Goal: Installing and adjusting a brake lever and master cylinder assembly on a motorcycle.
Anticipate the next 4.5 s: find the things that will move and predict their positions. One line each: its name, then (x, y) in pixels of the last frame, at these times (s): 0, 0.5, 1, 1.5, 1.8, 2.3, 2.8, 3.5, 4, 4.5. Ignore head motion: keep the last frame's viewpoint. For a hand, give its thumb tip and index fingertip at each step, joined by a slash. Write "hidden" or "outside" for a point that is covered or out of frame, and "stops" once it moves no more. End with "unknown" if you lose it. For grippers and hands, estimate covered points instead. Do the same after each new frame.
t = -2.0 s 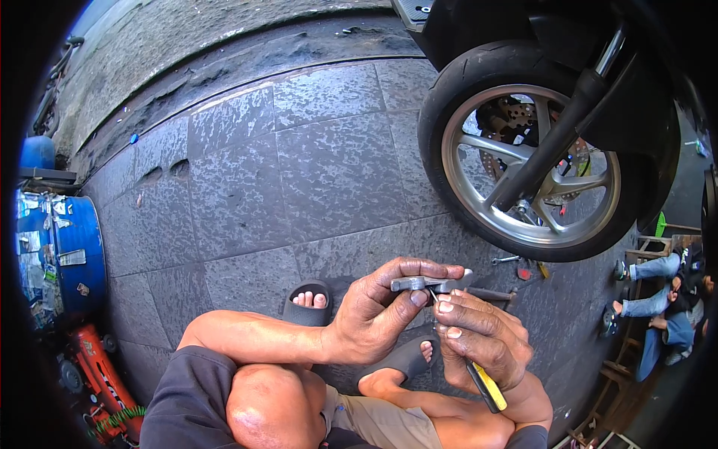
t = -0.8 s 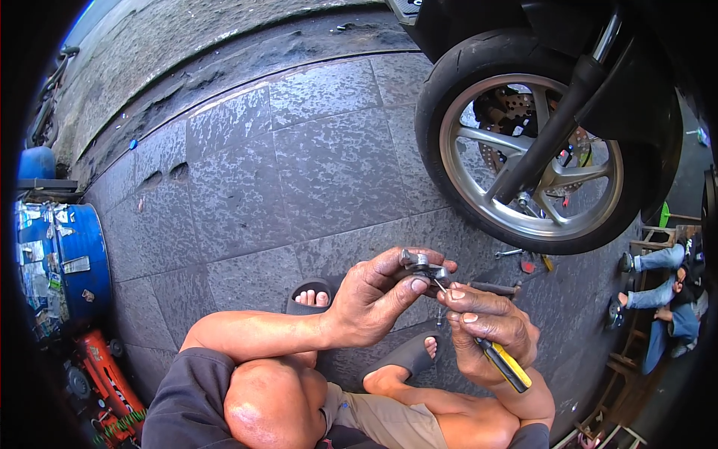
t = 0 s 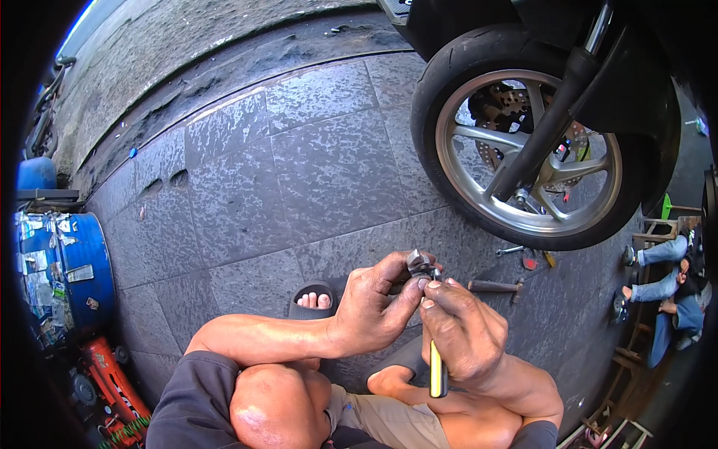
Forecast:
silver brake lever: (424, 268) (427, 278) (428, 280) (427, 278) (428, 278) (417, 268) (384, 247) (362, 272) (451, 257) hidden
yellow and black screwdriver: (435, 354) (484, 303) (465, 304) (462, 292) (446, 296) (431, 323) (408, 304) hidden hidden hidden
small metal pivot bolt: (443, 315) (443, 315) (443, 315) (443, 315) (443, 315) (443, 315) (443, 315) (448, 314) (595, 303) hidden
left hand: (414, 278)/(427, 258) (418, 287)/(428, 260) (421, 298)/(429, 270) (421, 294)/(430, 272) (420, 300)/(432, 272) (409, 264)/(419, 249) (381, 238)/(395, 233) (374, 269)/(375, 260) (475, 290)/(461, 280) unknown
right hand: (417, 330)/(436, 296) (458, 293)/(454, 274) (439, 307)/(440, 284) (440, 306)/(443, 284) (433, 302)/(445, 282) (420, 318)/(433, 303) (402, 309)/(406, 316) (434, 322)/(443, 314) (512, 321)/(519, 307) unknown

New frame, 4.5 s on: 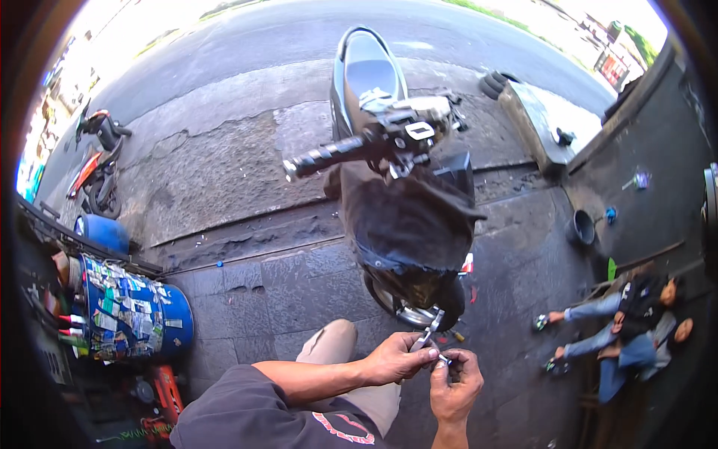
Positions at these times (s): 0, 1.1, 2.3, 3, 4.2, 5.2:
silver brake lever: (425, 336) (401, 221) (389, 221) (393, 229) (380, 214) (384, 219)
left hand: (434, 350)/(433, 356) (397, 219)/(401, 227) (385, 200)/(395, 212) (376, 201)/(406, 222) (379, 200)/(398, 218) (381, 200)/(401, 221)
right hand: (439, 362)/(447, 357) (416, 213)/(411, 212) (420, 206)/(417, 211) (421, 213)/(420, 214) (407, 201)/(404, 207) (412, 202)/(409, 205)

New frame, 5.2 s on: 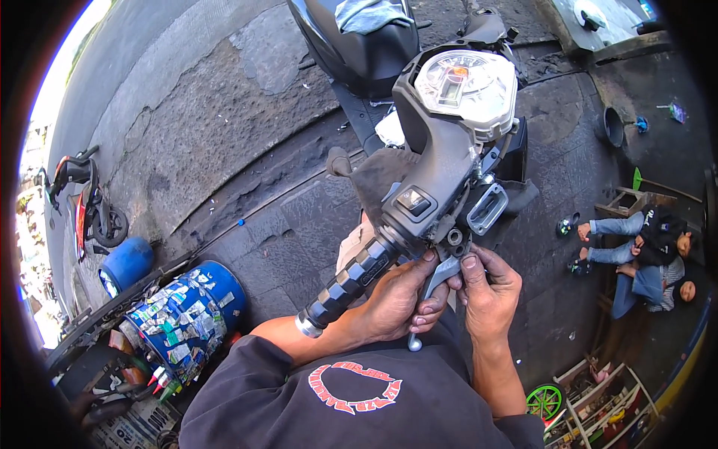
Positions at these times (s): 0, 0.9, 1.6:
silver brake lever: (435, 281) (427, 280) (417, 276)
left hand: (428, 248)/(455, 284) (414, 248)/(443, 283) (393, 246)/(421, 285)
right hand: (469, 256)/(462, 244) (455, 257)/(451, 227) (453, 252)/(443, 225)

